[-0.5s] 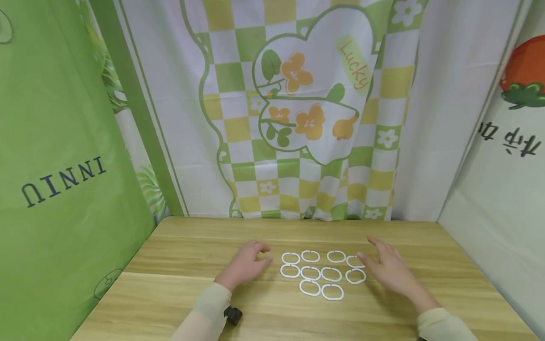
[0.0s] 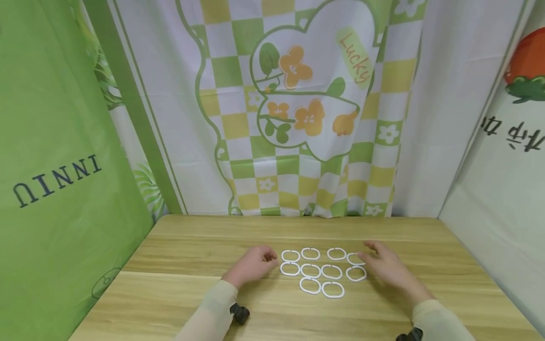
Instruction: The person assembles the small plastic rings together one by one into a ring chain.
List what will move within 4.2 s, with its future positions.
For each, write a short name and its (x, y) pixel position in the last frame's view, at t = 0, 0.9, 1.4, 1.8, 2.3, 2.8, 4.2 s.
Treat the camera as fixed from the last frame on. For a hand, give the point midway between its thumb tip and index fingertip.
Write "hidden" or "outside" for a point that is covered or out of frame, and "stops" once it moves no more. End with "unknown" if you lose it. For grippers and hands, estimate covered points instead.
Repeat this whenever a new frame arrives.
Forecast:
white plastic ring: (290, 268) (291, 270) (286, 279) (284, 273) (289, 268) (295, 267) (307, 273)
white plastic ring: (356, 259) (355, 261) (357, 266) (357, 261) (344, 261) (328, 267) (312, 281)
left hand: (282, 260) (288, 268) (286, 270) (287, 263) (291, 259) (299, 259) (307, 266)
right hand: (363, 246) (363, 257) (364, 260) (363, 255) (351, 254) (333, 257) (318, 269)

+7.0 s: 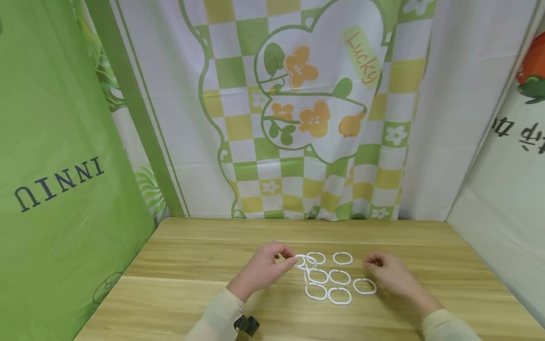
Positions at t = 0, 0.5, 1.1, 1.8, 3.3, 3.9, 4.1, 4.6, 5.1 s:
white plastic ring: (307, 275) (309, 274) (307, 275) (307, 272) (314, 284) (318, 290) (316, 292) (319, 293) (318, 297)
white plastic ring: (305, 262) (304, 262) (306, 263) (304, 262) (313, 271) (317, 276) (317, 277) (317, 278) (318, 282)
white plastic ring: (364, 286) (364, 286) (366, 291) (361, 281) (333, 280) (328, 285) (327, 285) (326, 286) (324, 292)
left hand: (301, 259) (300, 259) (301, 260) (300, 260) (308, 268) (312, 273) stops
right hand: (366, 263) (370, 276) (371, 281) (366, 273) (338, 271) (331, 273) (330, 273) (327, 273) (326, 277)

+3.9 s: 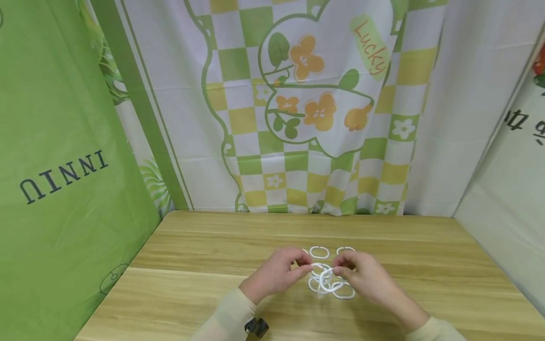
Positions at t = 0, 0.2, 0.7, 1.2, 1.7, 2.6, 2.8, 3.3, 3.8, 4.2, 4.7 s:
white plastic ring: (322, 284) (320, 286) (322, 287) (321, 291) (316, 296) (312, 294) (310, 283) (301, 277) stops
white plastic ring: (321, 270) (321, 271) (321, 272) (321, 276) (317, 282) (316, 279) (313, 274) (303, 264) (299, 261) stops
white plastic ring: (332, 279) (331, 280) (329, 281) (327, 286) (324, 281) (320, 266) (318, 265) (309, 253) (304, 251) stops
left hand: (316, 267) (316, 268) (317, 269) (317, 269) (316, 273) (316, 267) (313, 264) (305, 254) (300, 250) stops
right hand: (335, 268) (333, 267) (330, 268) (330, 271) (332, 265) (330, 261) (332, 261) (348, 256) (354, 260) (351, 265) (351, 267)

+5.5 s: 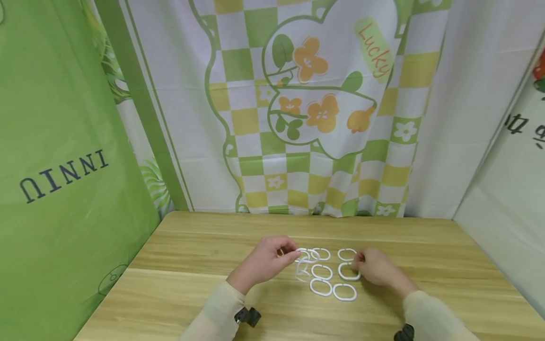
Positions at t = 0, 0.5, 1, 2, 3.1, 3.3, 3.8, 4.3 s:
white plastic ring: (303, 275) (305, 277) (305, 278) (316, 288) (306, 294) (311, 310) (310, 309) (308, 307)
white plastic ring: (302, 266) (305, 268) (305, 269) (316, 280) (314, 292) (314, 291) (306, 292) (304, 287)
white plastic ring: (307, 255) (310, 260) (311, 261) (317, 267) (315, 278) (314, 278) (310, 276) (306, 274)
white plastic ring: (349, 271) (344, 269) (338, 261) (321, 274) (320, 269) (320, 268) (317, 267) (313, 264)
left hand: (303, 253) (305, 256) (305, 257) (312, 263) (311, 269) (311, 267) (310, 265) (307, 260)
right hand: (356, 264) (350, 261) (345, 253) (327, 263) (325, 258) (325, 258) (321, 263) (334, 263)

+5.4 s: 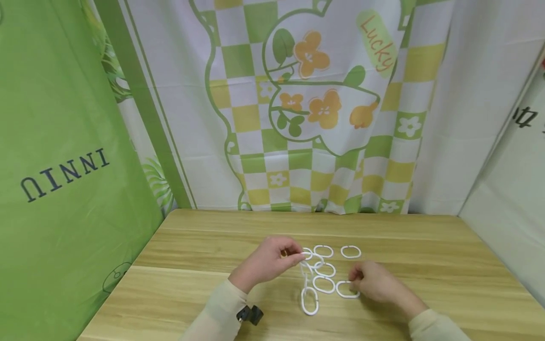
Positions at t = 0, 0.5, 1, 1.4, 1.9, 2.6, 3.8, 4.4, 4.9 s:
white plastic ring: (306, 281) (307, 282) (308, 283) (310, 284) (309, 284) (317, 287) (326, 309) (322, 308) (318, 305)
white plastic ring: (305, 269) (307, 270) (308, 272) (308, 274) (309, 274) (319, 281) (331, 315) (325, 300) (325, 294)
white plastic ring: (313, 260) (314, 262) (314, 264) (315, 264) (315, 264) (324, 273) (329, 295) (322, 285) (325, 283)
white plastic ring: (347, 289) (347, 293) (347, 295) (342, 284) (340, 275) (333, 281) (329, 280) (323, 271) (324, 271)
left hand: (308, 257) (309, 258) (310, 259) (310, 260) (310, 261) (319, 270) (320, 275) (319, 272) (318, 269)
right hand: (353, 283) (355, 288) (355, 288) (349, 278) (344, 265) (336, 268) (333, 270) (332, 267) (347, 256)

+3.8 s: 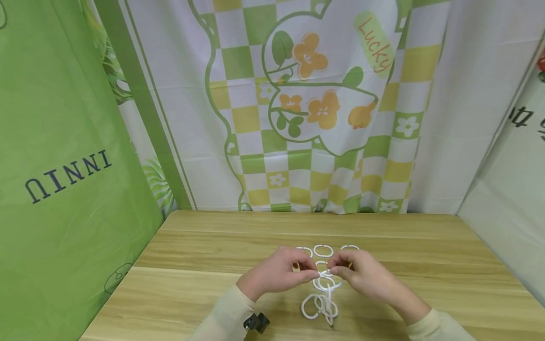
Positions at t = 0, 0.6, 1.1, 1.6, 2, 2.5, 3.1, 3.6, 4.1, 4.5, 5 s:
white plastic ring: (325, 307) (322, 306) (318, 303) (316, 303) (316, 300) (316, 300) (317, 299) (316, 300) (317, 300) (317, 301) hidden
white plastic ring: (330, 313) (325, 298) (325, 293) (325, 295) (324, 295) (322, 294) (324, 293) (323, 295) (324, 297) (325, 298) hidden
white plastic ring: (329, 293) (321, 283) (325, 281) (326, 282) (325, 281) (323, 281) (324, 280) (324, 281) (324, 283) (324, 286) hidden
white plastic ring: (329, 278) (323, 269) (324, 269) (326, 271) (325, 270) (324, 268) (324, 268) (323, 268) (324, 270) (325, 274) hidden
white plastic ring: (350, 250) (350, 250) (350, 250) (350, 250) (350, 251) (351, 255) (351, 253) (348, 257) (340, 272) (336, 278) (334, 281)
right hand: (332, 269) (332, 265) (346, 254) (361, 245) (358, 247) (359, 249) (359, 247) (356, 248) (344, 260) (341, 266) (338, 269)

